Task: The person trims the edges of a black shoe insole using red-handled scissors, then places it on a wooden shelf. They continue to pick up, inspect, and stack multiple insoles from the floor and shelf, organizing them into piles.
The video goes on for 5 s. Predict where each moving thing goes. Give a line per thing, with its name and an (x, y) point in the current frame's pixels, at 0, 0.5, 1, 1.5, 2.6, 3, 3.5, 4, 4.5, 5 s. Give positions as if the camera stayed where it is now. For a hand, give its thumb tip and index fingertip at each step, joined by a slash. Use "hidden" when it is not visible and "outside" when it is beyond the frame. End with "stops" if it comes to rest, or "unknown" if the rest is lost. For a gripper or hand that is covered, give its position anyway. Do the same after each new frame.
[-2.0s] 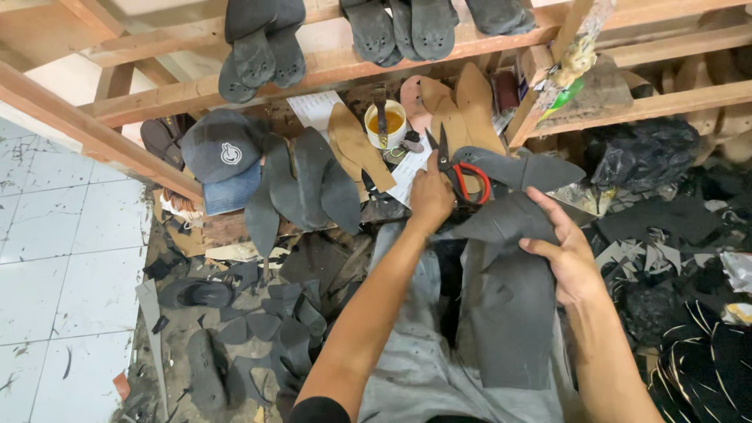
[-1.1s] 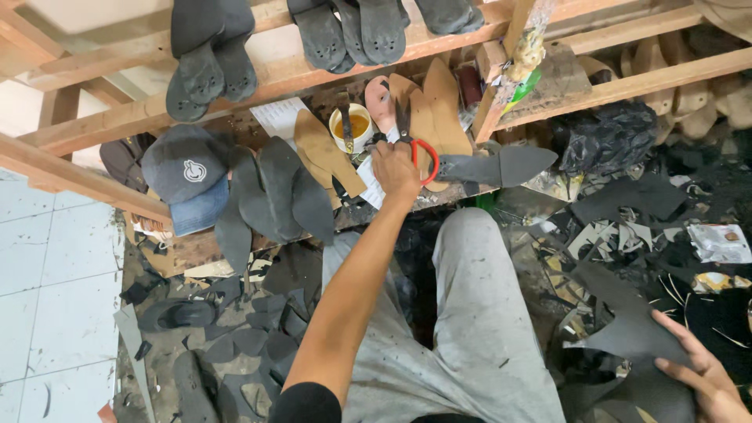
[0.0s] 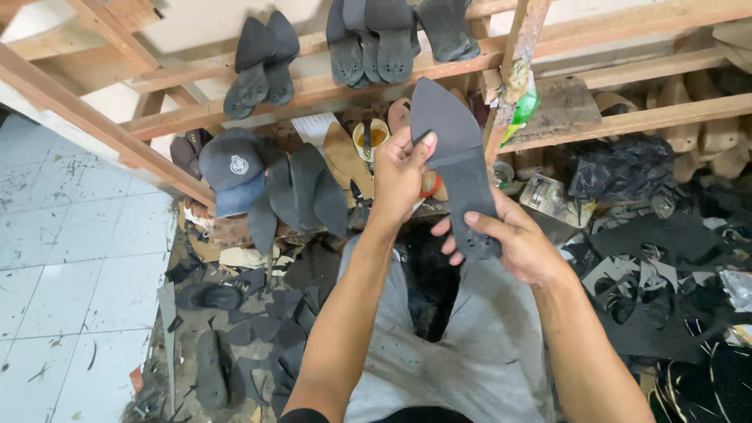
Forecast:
black pointed insole: (456, 167) (393, 187) (374, 138) (383, 122) (337, 87) (354, 80) (296, 63) (276, 68) outside (427, 2)
small stack of black insoles: (449, 28) (449, 28) (449, 28) (449, 28) (438, 7) (383, 46) (364, 85) (405, 3) outside (410, 0)
left hand: (433, 136)/(440, 130) (354, 172)/(366, 154) (312, 116)/(334, 96) (329, 96)/(350, 85) (334, 94)/(342, 86) (338, 66)/(349, 56) (319, 83)/(331, 75) (287, 60)/(304, 51) (324, 24)/(318, 1) (329, 12)/(303, 19)
right hand: (471, 213)/(454, 189) (367, 255)/(361, 228) (378, 187)/(338, 187) (400, 163)/(352, 165) (420, 52)/outside (391, 90)/(382, 72) (407, 100)/(405, 83) (408, 11)/outside (391, 22)/outside (361, 17)/outside

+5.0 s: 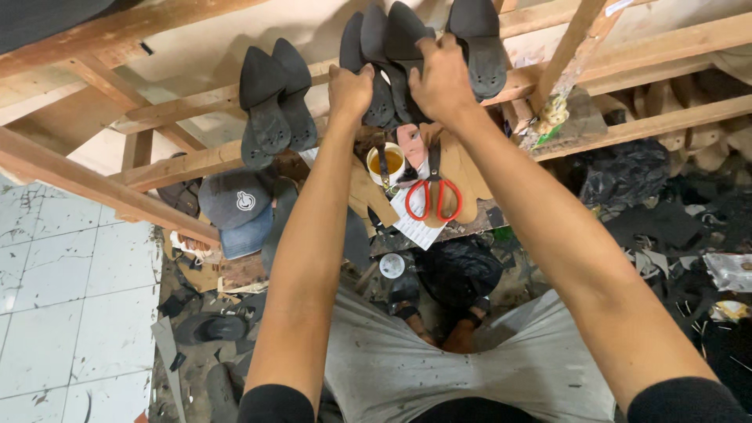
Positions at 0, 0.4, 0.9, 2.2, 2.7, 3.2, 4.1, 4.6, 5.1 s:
large bunch of black insoles: (385, 65) (386, 58) (390, 69) (346, 113) (370, 154) (370, 154) (342, 134) (332, 125) (372, 124)
left hand: (373, 60)/(338, 64) (388, 67)/(384, 75) (399, 73)/(392, 73) (352, 132)/(344, 112) (385, 185)/(363, 154) (390, 191)/(360, 153) (361, 180)/(329, 147) (355, 171)/(337, 133) (366, 160)/(359, 126)
right hand: (414, 68)/(420, 41) (395, 67)/(400, 55) (394, 54)/(398, 52) (371, 168)/(365, 111) (446, 160)/(442, 120) (432, 162)/(457, 104) (400, 194)/(416, 132) (444, 64)/(468, 28) (404, 150)/(408, 129)

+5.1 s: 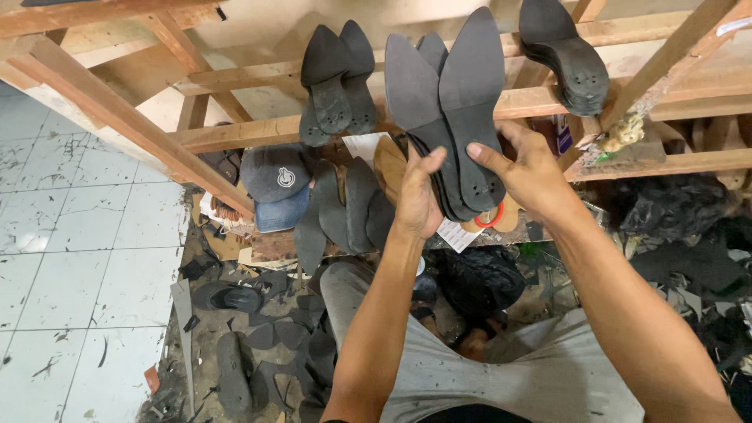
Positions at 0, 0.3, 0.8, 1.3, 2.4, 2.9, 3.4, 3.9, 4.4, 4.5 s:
large bunch of black insoles: (449, 118) (446, 138) (446, 146) (451, 141) (473, 116) (591, 105) (500, 91) (361, 49) (351, 77) (341, 92)
bunch of three black insoles: (337, 82) (337, 82) (337, 82) (337, 82) (337, 82) (337, 82) (333, 79) (329, 82) (313, 128) (310, 138)
left hand: (437, 154)/(432, 118) (449, 165)/(455, 134) (446, 173)/(455, 143) (416, 168)/(431, 143) (402, 160)/(425, 149) (512, 54)/(517, 45) (328, 57)/(281, 35) (339, 68)/(341, 78) (312, 152)/(325, 149) (313, 152)/(323, 144)
right hand: (478, 149)/(483, 128) (551, 151)/(569, 108) (504, 180)/(528, 134) (462, 202)/(479, 157) (463, 163)/(481, 126) (556, 162)/(594, 125) (491, 151)/(511, 112) (358, 85)/(368, 54) (352, 136)/(361, 89) (350, 152)/(363, 105)

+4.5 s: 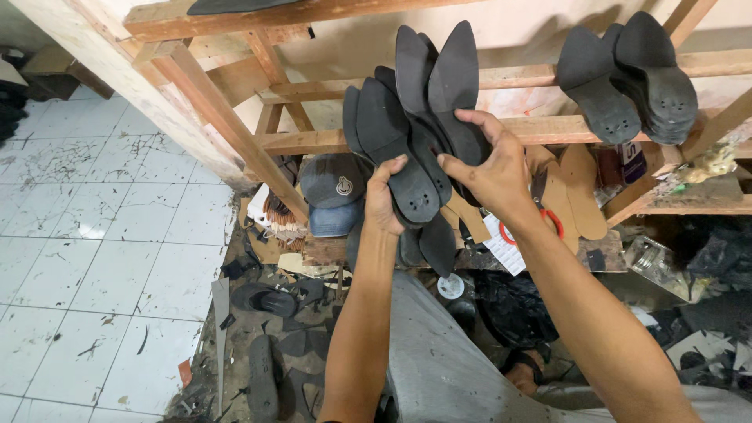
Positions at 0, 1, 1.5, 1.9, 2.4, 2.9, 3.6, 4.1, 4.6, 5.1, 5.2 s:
large bunch of black insoles: (444, 103) (402, 129) (396, 139) (404, 133) (401, 138) (408, 146) (428, 147) (432, 154) (421, 153) (428, 157) (434, 155)
bunch of three black insoles: (394, 147) (374, 152) (367, 157) (371, 149) (371, 154) (376, 170) (392, 167) (396, 167) (383, 163) (384, 156) (386, 156)
left hand: (398, 160)/(408, 153) (401, 164)/(397, 147) (391, 168)/(387, 155) (400, 162)/(386, 145) (402, 169)/(391, 150) (398, 176)/(400, 163) (420, 177)/(419, 161) (429, 183)/(420, 161) (418, 185)/(414, 166) (408, 175)/(411, 158) (401, 172)/(420, 161)
right hand: (446, 160)/(462, 117) (474, 144)/(471, 126) (485, 145)/(477, 118) (428, 173)/(445, 118) (436, 169)/(449, 124) (521, 116)/(532, 93) (523, 105)/(536, 81) (485, 198)/(501, 153) (461, 213)/(482, 161) (446, 231)/(473, 176) (450, 225)/(471, 172)

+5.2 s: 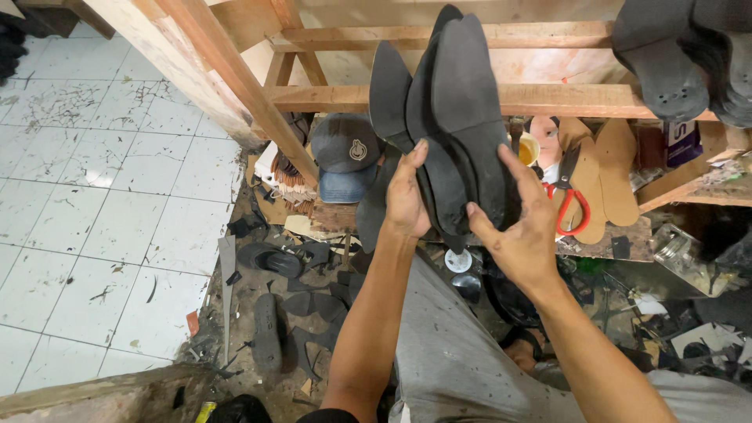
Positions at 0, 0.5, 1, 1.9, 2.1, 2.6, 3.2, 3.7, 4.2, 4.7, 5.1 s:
large bunch of black insoles: (464, 127) (462, 138) (633, 45) (666, 54) stops
bunch of three black insoles: (407, 123) (408, 123) (430, 126) (455, 109) (440, 119) (430, 108) (432, 39) (443, 41) (442, 58) stops
black pointed insole: (460, 218) (460, 218) (460, 218) (460, 218) (460, 218) (460, 218) (460, 218) (460, 218) (453, 214) (447, 246) (452, 209)
black pointed insole: hidden hidden hidden hidden hidden hidden (434, 189) (434, 189) (435, 183) (409, 229) (439, 204)
left hand: (422, 144)/(445, 132) (422, 148)/(441, 134) (424, 133)/(465, 120) (445, 125)/(469, 109) (433, 114)/(463, 104) (431, 105)/(452, 106) (457, 34)/(466, 41) (432, 46)/(419, 22) (435, 199)/(421, 182) (407, 231)/(415, 224) (444, 246)/(453, 233)
right hand: (473, 208)/(504, 150) (455, 224)/(485, 165) (614, 103)/(649, 55) (503, 138)/(526, 102) (498, 128)/(507, 101) (502, 60)/(532, 39) (500, 97)/(526, 60) (509, 91)/(514, 76) (450, 203)/(460, 182) (478, 242)/(467, 234) (451, 238)/(467, 205)

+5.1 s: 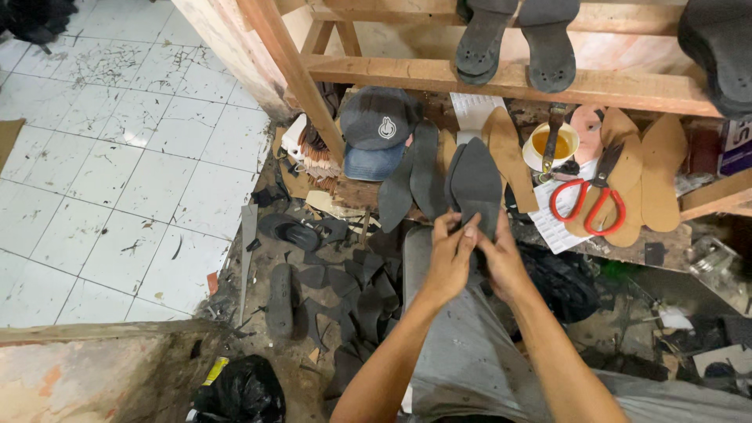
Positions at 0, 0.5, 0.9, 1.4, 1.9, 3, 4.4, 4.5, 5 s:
black pointed insole: (476, 194) (504, 197) (518, 201) (512, 203) (579, 145) (562, 24) stops
black pointed insole: (463, 188) (492, 194) (506, 197) (502, 190) (575, 148) (553, 28) stops
black pointed insole: (427, 167) (432, 175) (469, 224) (522, 205) (513, 74) outside (489, 39) stops
black pointed insole: (396, 193) (396, 193) (396, 193) (396, 193) (396, 193) hidden (440, 241) (432, 242) (432, 277)
left hand: (463, 231)/(474, 219) (438, 183)/(417, 171) (427, 230)/(430, 222) (452, 204)/(462, 183) (473, 132)/(450, 96) (467, 7)/(477, 16) (411, 239)/(421, 236) (401, 237)/(422, 238) (428, 265)/(443, 258)
right hand: (471, 224)/(492, 192) (520, 215)/(490, 195) (526, 218)/(514, 193) (512, 219)/(517, 176) (581, 177)/(590, 144) outside (471, 232)/(470, 197) (470, 226)/(462, 208) (444, 277)/(440, 265)

